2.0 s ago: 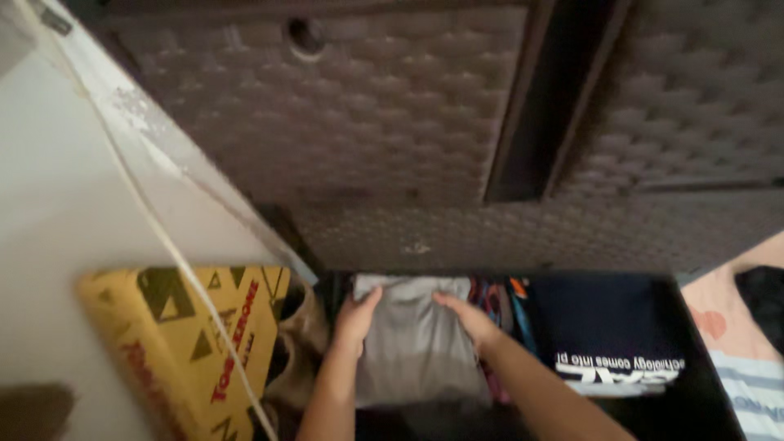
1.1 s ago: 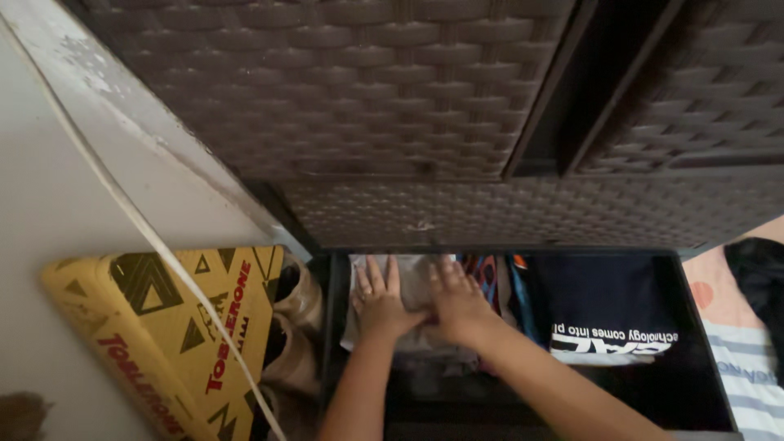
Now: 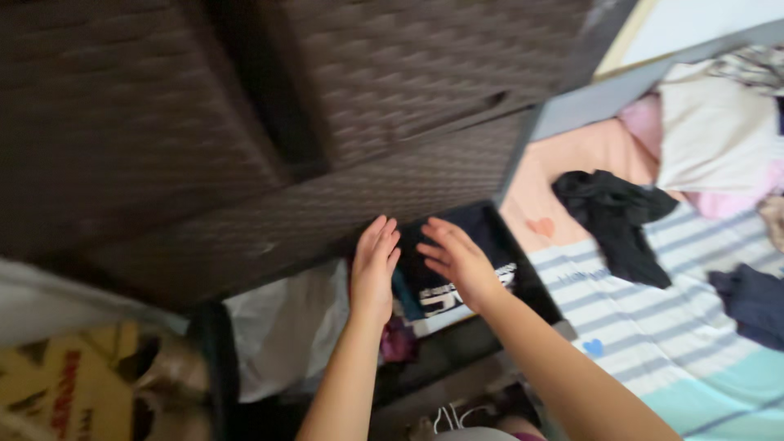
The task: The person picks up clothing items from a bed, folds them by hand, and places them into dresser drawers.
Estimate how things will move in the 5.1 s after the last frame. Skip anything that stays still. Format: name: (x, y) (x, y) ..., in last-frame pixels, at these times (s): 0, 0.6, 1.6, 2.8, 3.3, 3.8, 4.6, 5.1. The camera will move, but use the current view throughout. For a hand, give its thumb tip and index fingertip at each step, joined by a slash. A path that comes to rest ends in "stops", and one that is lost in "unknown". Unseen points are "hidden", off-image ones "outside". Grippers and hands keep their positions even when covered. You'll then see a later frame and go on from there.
black T-shirt: (615, 220) (615, 220) (625, 203) outside outside outside outside outside
left hand: (384, 236)/(383, 220) (609, 204)/(598, 191) (618, 207)/(608, 190) outside outside outside outside outside
right hand: (441, 232)/(430, 223) (739, 235)/(684, 223) (765, 262)/(730, 263) outside outside outside outside outside

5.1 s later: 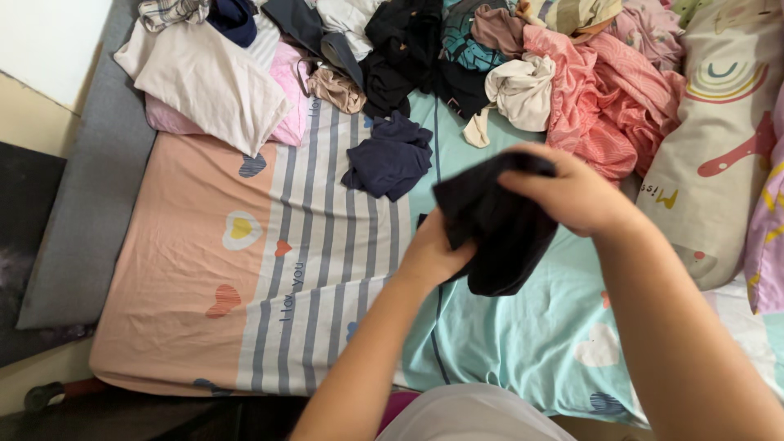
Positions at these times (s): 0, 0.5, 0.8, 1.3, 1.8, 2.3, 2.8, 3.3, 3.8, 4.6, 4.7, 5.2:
black T-shirt: (500, 223) (530, 218) (472, 269) (472, 263) (470, 272) (478, 101) (426, 221) (429, 219) (427, 216) (426, 201) (423, 201) (438, 218)
left hand: (473, 241)/(466, 196) (448, 207)/(451, 200) (495, 227)/(494, 224) (420, 258)/(418, 247) (313, 275)/(298, 258) (270, 148)/(234, 128) (319, 324)/(319, 322) (309, 324)/(315, 316) (348, 210)/(344, 193) (328, 185)/(326, 173) (325, 178)/(326, 171) (316, 222)/(319, 209)
right hand: (503, 182)/(492, 170) (577, 164)/(572, 145) (503, 261)/(486, 216) (503, 256)/(517, 252) (604, 295)/(603, 289) (712, 96)/(708, 82) (569, 302)/(556, 292) (576, 309)/(574, 311) (501, 196)/(508, 184) (488, 146)/(491, 124) (495, 149)/(500, 142) (544, 174)/(549, 168)

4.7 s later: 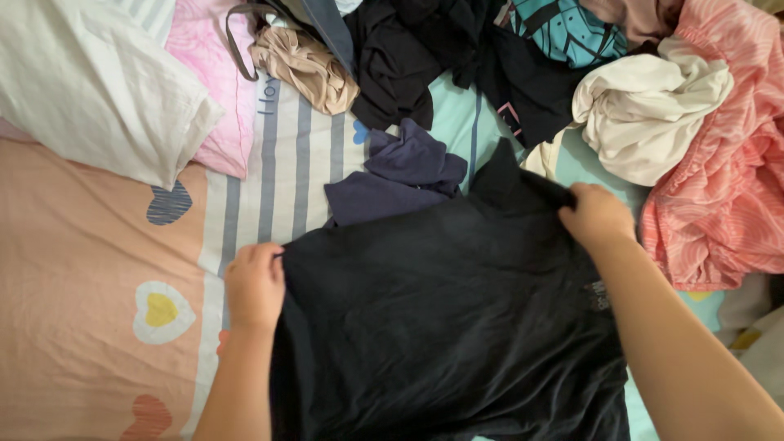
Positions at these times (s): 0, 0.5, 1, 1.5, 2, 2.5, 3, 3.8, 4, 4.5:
black T-shirt: (443, 312) (467, 354) (469, 380) (466, 378) (466, 380) (461, 384) (446, 391) (459, 384) (461, 369) (463, 352)
left hand: (283, 260)/(284, 252) (267, 361)/(271, 343) (291, 396)/(294, 391) (297, 364)/(257, 376) (285, 376)/(253, 387) (254, 398)/(245, 395) (191, 346)/(188, 322) (271, 388)/(252, 367) (271, 351)/(262, 321) (267, 334)/(242, 317)
right hand: (564, 212)/(574, 197) (636, 267)/(644, 253) (611, 296)/(617, 278) (566, 289)/(575, 277) (623, 395)/(617, 369) (647, 401)/(623, 363) (724, 284)/(728, 261) (622, 340)/(620, 313) (612, 281)/(605, 246) (625, 239)/(641, 213)

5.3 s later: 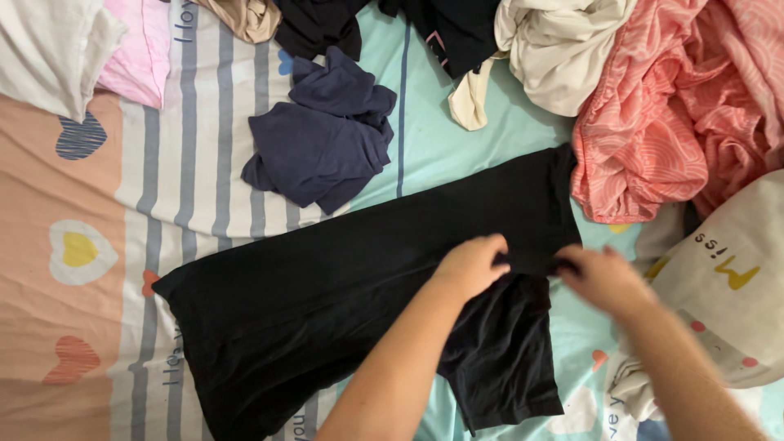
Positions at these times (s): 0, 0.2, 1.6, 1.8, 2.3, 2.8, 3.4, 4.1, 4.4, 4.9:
black T-shirt: (380, 288) (377, 290) (378, 249) (372, 258) (393, 274) (416, 248) (364, 315) (395, 287) (359, 376) outside
left hand: (505, 268)/(502, 251) (489, 242)/(474, 213) (188, 332)/(170, 332) (207, 324)/(178, 324) (305, 345)/(280, 319) (335, 296)/(305, 280) (279, 412)/(273, 384) (379, 312)/(371, 299) (324, 406)/(346, 365) outside
right hand: (561, 270)/(557, 252) (574, 217)/(581, 196) (568, 212)/(592, 201) (497, 253)/(516, 234) (271, 335)/(288, 293) (413, 275)/(430, 253) (298, 380)/(285, 351) (424, 284)/(432, 278) (412, 345)/(399, 335) (327, 409)/(263, 420)

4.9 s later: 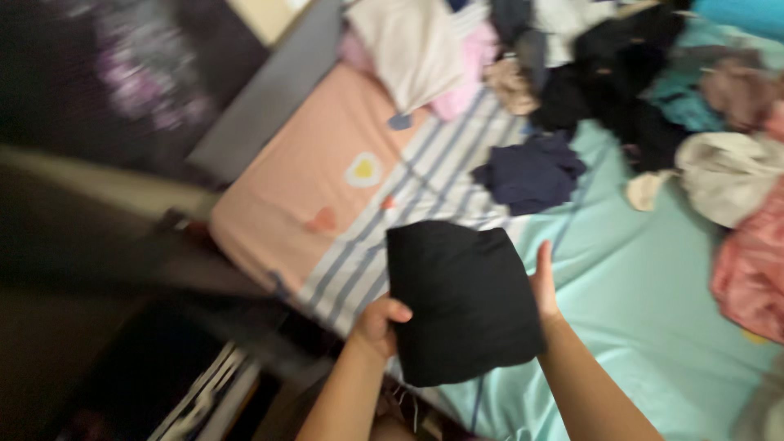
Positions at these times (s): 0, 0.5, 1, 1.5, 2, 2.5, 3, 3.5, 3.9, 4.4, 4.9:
black T-shirt: (463, 300) outside outside outside outside outside outside hidden hidden hidden hidden
navy blue shirt: (530, 174) (530, 174) (530, 174) (530, 174) (530, 174) (530, 174) (530, 174) (530, 174) (530, 174) (530, 174) (570, 213)
left hand: (402, 315)/(433, 285) (193, 437)/(256, 397) outside outside outside outside (160, 438)/(132, 402) (353, 259)/(351, 233) (497, 208)/(497, 197) (553, 188)/(577, 173) (568, 233)/(583, 221)
right hand: (546, 247)/(482, 258) (314, 337)/(283, 352) outside outside outside outside/(90, 437) (169, 435)/(168, 395) (431, 259)/(423, 239) (576, 213)/(560, 206) (612, 206)/(597, 205) (612, 241)/(576, 250)

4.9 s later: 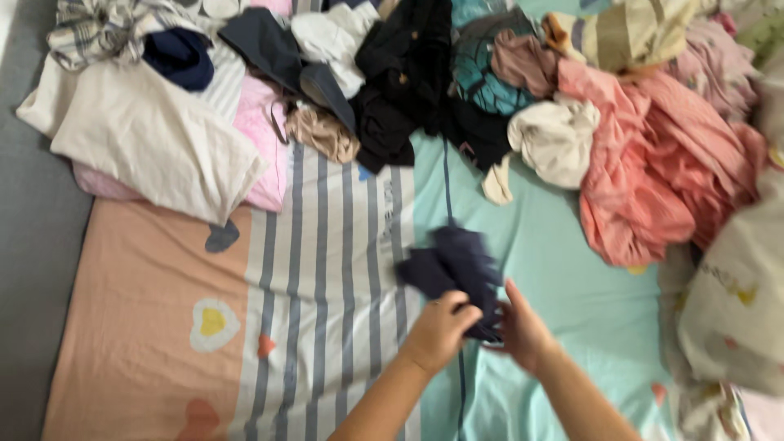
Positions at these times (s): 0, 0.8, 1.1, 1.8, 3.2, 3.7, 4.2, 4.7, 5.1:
navy blue shirt: (456, 276) (530, 404) (512, 403) (482, 354) (396, 354) (395, 356) stops
left hand: (467, 321)/(474, 307) outside/(328, 425) outside (373, 396)/(353, 373) (461, 381)/(456, 393) (457, 363)/(451, 333) (271, 364)/(247, 353) (247, 356)/(228, 358) (288, 395)/(265, 397)
right hand: (508, 288)/(481, 304) (761, 380)/(722, 350) (692, 377)/(663, 360) (542, 412)/(539, 400) (513, 364)/(525, 359) (475, 355)/(465, 325) (480, 349)/(481, 312) (482, 350)/(482, 312) (392, 394)/(387, 361)

